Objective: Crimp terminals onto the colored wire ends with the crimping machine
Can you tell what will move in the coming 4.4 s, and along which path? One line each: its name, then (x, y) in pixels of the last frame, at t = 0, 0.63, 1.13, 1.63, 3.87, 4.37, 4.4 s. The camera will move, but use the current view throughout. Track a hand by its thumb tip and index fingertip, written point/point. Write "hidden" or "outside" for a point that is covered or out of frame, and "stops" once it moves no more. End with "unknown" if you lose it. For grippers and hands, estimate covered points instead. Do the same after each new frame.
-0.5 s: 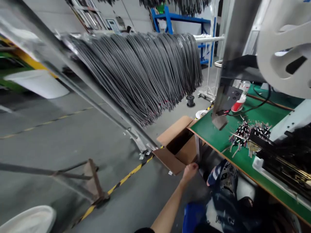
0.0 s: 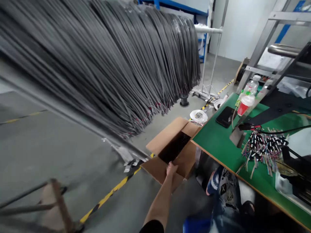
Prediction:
brown cardboard box: (173, 150) (178, 152) (175, 149) (176, 150) (177, 149) (178, 147) (179, 147)
left hand: (178, 161)/(175, 159) (190, 168)/(189, 166) (191, 152)/(191, 151) (190, 135)/(189, 135) unknown

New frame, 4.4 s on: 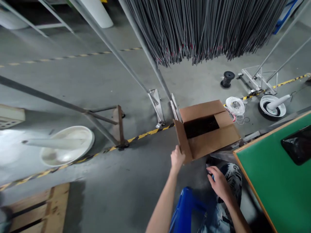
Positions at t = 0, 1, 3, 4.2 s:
brown cardboard box: (205, 131) (172, 142) outside outside
left hand: (183, 151)/(180, 150) (187, 144)/(186, 142) unknown
right hand: (210, 175)/(205, 169) (240, 185)/(236, 177) unknown

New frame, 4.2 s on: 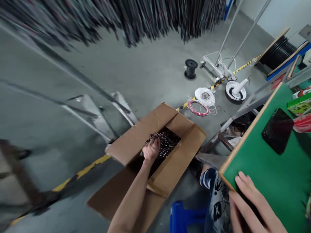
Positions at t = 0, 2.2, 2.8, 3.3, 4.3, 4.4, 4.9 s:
bunch of short colored wire harnesses: (153, 142) hidden hidden outside stops

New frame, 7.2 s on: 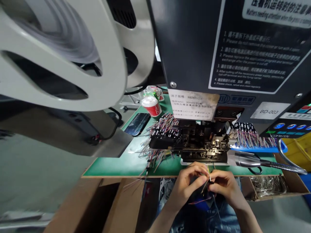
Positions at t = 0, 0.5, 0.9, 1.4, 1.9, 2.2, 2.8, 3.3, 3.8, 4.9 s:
single colored wire harness: (209, 180) (208, 181) (207, 179) (208, 179) (206, 180) (205, 181) (207, 189) (212, 172) (209, 175) (212, 164)
left hand: (206, 178)/(207, 178) (209, 178)/(207, 179) (210, 175)/(206, 178) (208, 172)/(207, 175) (204, 176)/(205, 182) (205, 174)/(205, 178) (205, 185)/(207, 192) (207, 171)/(209, 175) (211, 182)/(213, 180) (212, 170)/(215, 170)
right hand: (207, 190)/(206, 182) (206, 187)/(205, 183) (203, 184)/(203, 182) (206, 182)/(204, 181) (206, 183)/(205, 183) (205, 185)/(202, 184) (208, 188)/(204, 190) (211, 177)/(208, 175) (212, 176)/(209, 175) (212, 159)/(209, 157)

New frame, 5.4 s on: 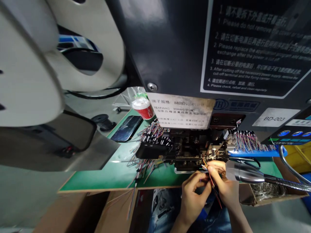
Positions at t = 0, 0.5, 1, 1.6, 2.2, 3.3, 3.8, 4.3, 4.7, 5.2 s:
left hand: (209, 180)/(212, 181) (208, 186)/(211, 189) (208, 182)/(211, 184) (208, 181)/(212, 183) (206, 184)/(209, 187) (204, 188)/(207, 191) (205, 181)/(209, 182) (204, 181)/(208, 182) (203, 188)/(206, 192) (205, 183)/(208, 184)
right hand: (209, 167)/(206, 165) (208, 172)/(205, 174) (209, 168)/(205, 168) (209, 166)/(205, 165) (208, 170)/(205, 166) (207, 172)/(205, 174) (209, 166)/(207, 165) (209, 166)/(206, 164) (207, 173)/(206, 175) (209, 168)/(207, 165)

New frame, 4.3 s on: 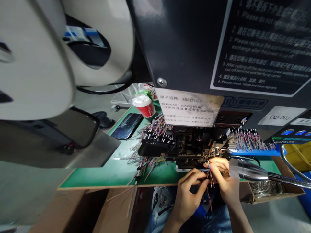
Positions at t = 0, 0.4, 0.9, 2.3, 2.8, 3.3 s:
single colored wire harness: (209, 173) (207, 176) (210, 174) (216, 191) (220, 193) (222, 187)
left hand: (206, 179)/(210, 180) (204, 185)/(207, 189) (206, 180)/(210, 181) unknown
right hand: (211, 163)/(208, 162) (209, 171)/(208, 172) (211, 166)/(208, 163) (213, 186)/(211, 185) (219, 187)/(219, 186) (221, 182)/(221, 180)

